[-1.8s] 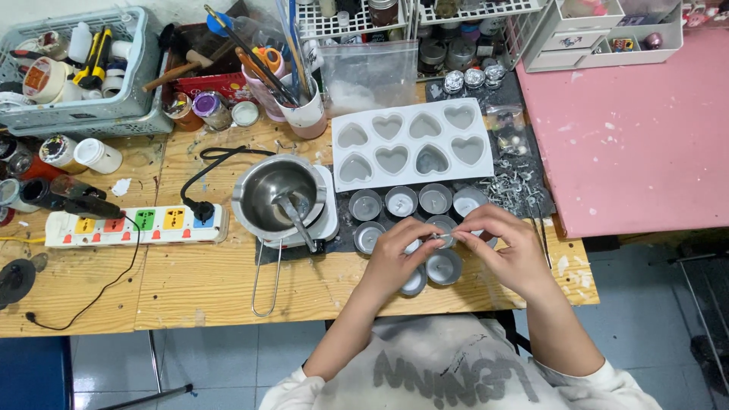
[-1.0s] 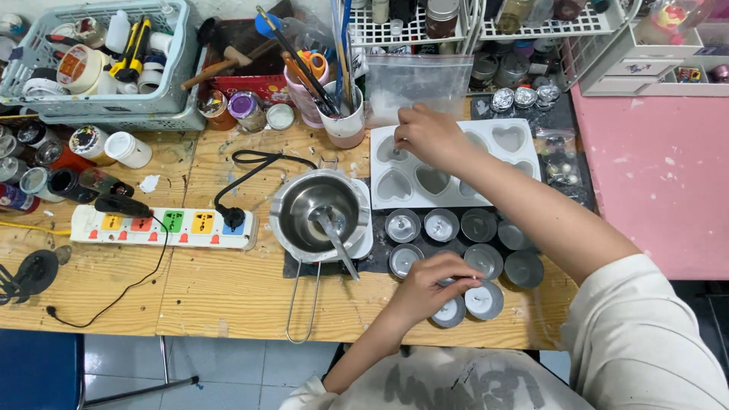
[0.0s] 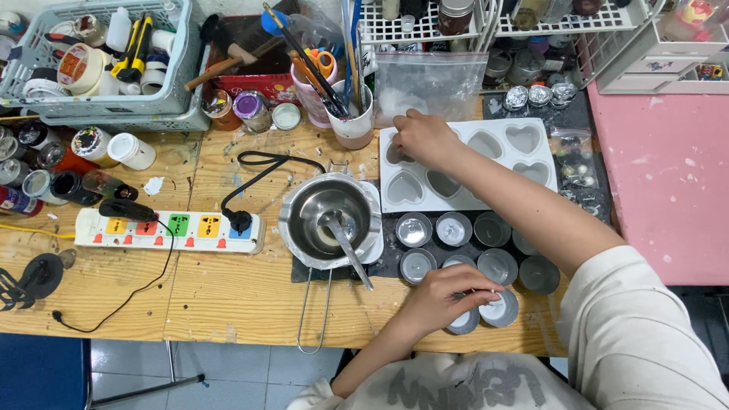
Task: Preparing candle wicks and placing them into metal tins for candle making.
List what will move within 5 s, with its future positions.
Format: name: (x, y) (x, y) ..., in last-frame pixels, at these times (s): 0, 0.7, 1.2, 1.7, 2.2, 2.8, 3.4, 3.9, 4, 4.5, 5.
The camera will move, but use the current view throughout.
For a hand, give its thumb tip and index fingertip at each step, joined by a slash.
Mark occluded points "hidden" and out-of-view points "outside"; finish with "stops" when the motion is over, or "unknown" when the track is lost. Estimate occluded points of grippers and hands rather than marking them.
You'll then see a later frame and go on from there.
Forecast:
short candle wick with metal tab: hidden hidden hidden hidden (418, 140) (435, 131) (441, 139) hidden hidden hidden (447, 145)
short candle wick with metal tab: (496, 293) (499, 292) (500, 293) (499, 293) (500, 292) (502, 294) (502, 292) (502, 291) (502, 291) (502, 291) (494, 278)
left hand: (494, 301)/(498, 289) (493, 302)/(500, 290) (493, 302)/(501, 291) (494, 302)/(501, 290) (497, 301)/(502, 291) (496, 302)/(505, 290) (499, 299)/(505, 289) (500, 300)/(506, 288) (500, 299)/(506, 289) (500, 297)/(505, 289) (491, 286)/(501, 275)
right hand: (404, 152)/(404, 147) (400, 152)/(401, 148) (402, 152)/(401, 147) (408, 149)/(410, 144) (419, 142)/(426, 138) (436, 129)/(439, 123) (447, 144)/(449, 140) (446, 144)/(449, 140) (446, 144)/(449, 139) (445, 145)/(448, 140) (469, 140)/(476, 135)

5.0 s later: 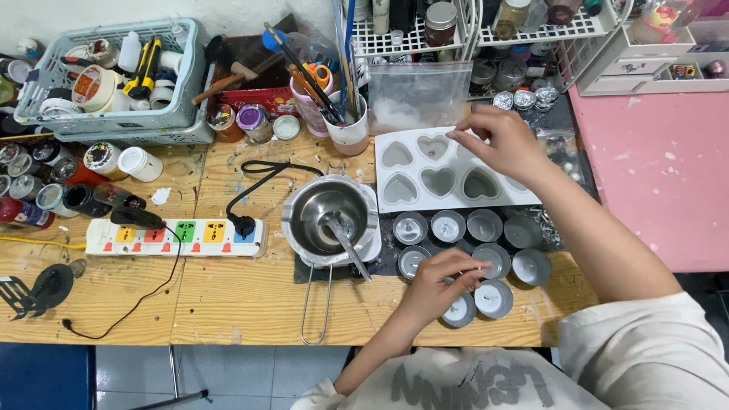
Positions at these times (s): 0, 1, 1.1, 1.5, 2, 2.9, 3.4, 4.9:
short candle wick with metal tab: (482, 268) (510, 255) (511, 256) (507, 262) (507, 259) (407, 190) hidden (414, 192)
left hand: (479, 276)/(488, 264) (502, 265)/(504, 249) (504, 265)/(507, 255) (496, 261)/(499, 252) (494, 262)/(499, 254) (506, 284)/(500, 286) (508, 288)/(495, 288) (506, 274)/(512, 268)
right hand: (454, 141)/(460, 137) (518, 262)/(514, 258) (517, 263)/(514, 260) (514, 270)/(514, 259) (515, 266)/(513, 259) (413, 190)/(414, 184) (410, 191)/(408, 186) (546, 191)/(545, 182)

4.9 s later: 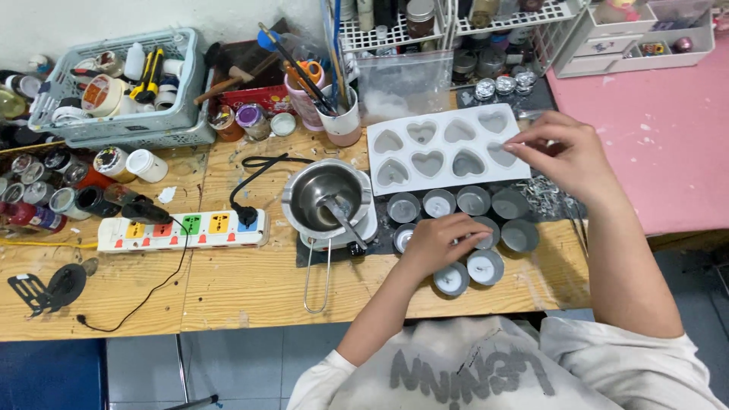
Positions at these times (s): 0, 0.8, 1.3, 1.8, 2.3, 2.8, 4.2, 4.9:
short candle wick with metal tab: hidden hidden (560, 182) (567, 191) (563, 203) (558, 228) (518, 242) (496, 214)
left hand: (482, 238)/(487, 232) (531, 180)/(535, 176) (545, 179)/(549, 162) (566, 188)/(559, 186) (546, 180)/(542, 180) (552, 230)/(544, 233) (512, 246)/(510, 238) (487, 216)/(490, 207)
right hand: (510, 155)/(509, 148) (555, 184)/(556, 165) (560, 184)/(568, 180) (564, 202)/(577, 181) (565, 217)/(572, 201) (572, 236)/(578, 226) (532, 246)/(530, 240) (510, 218)/(510, 211)

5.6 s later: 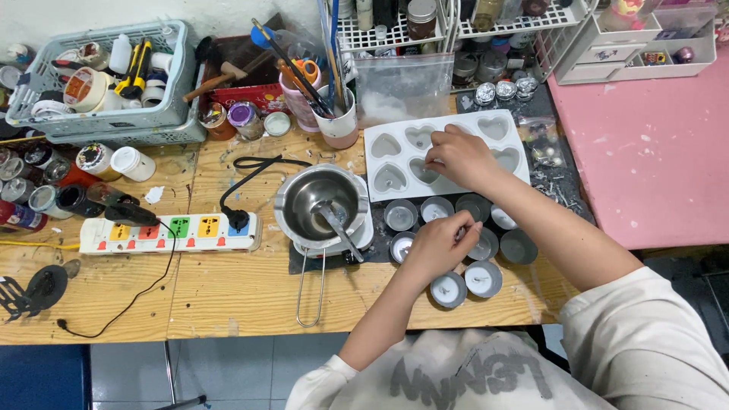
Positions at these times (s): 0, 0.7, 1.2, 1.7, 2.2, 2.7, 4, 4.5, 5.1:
left hand: (480, 228)/(468, 233) (475, 222)/(466, 227) (477, 223)/(468, 228) (477, 222)/(466, 229) (476, 219)/(464, 230) (477, 220)/(465, 229) (470, 211)/(472, 201) (483, 225)/(487, 211) (481, 223)/(484, 215)
right hand: (430, 170)/(432, 165) (431, 169)/(431, 166) (431, 169)/(430, 168) (434, 168)/(430, 166) (434, 170)/(431, 167) (435, 170)/(433, 168) (485, 221)/(487, 206) (498, 217)/(499, 213) (504, 215)/(504, 212)

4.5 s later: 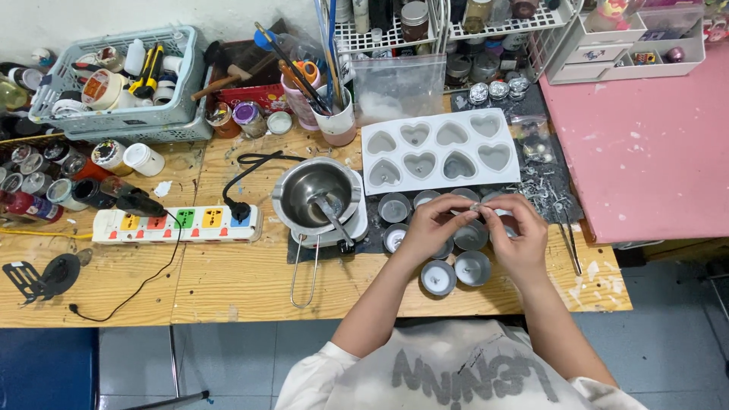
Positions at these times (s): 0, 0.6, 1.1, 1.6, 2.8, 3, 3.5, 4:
short candle wick with metal tab: (475, 208) (478, 210) (509, 203) (480, 213) (488, 222) stops
left hand: (472, 218)/(476, 205) (470, 216)/(473, 209) (444, 200)/(448, 212) (470, 210)/(451, 214) (479, 226)/(454, 218) (480, 228)/(455, 219) (478, 228)/(452, 221) (475, 225)/(447, 218)
right hand: (485, 210)/(485, 205) (491, 208)/(491, 205) (524, 196)/(519, 197) (487, 217)/(490, 211) (501, 225)/(501, 220) stops

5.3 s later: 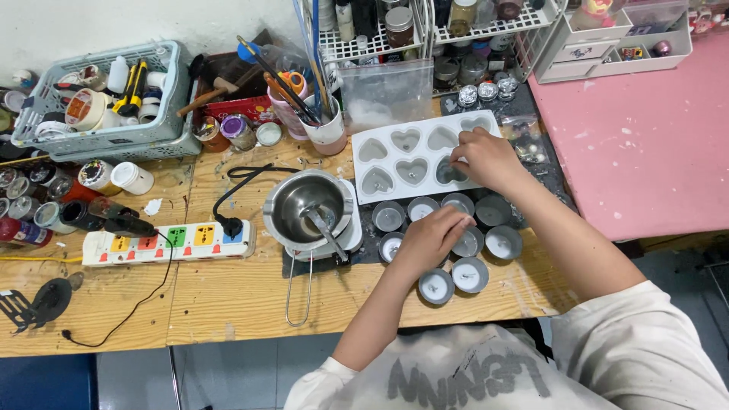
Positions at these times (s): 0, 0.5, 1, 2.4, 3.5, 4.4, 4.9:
short candle wick with metal tab: hidden hidden hidden hidden (468, 216) (484, 222) (492, 154)
right hand: (456, 166)/(457, 163) (454, 170)/(451, 167) (454, 169)/(453, 167) (455, 171)/(452, 165) (479, 225)/(474, 217) (495, 225)/(495, 221) (499, 153)/(501, 149)

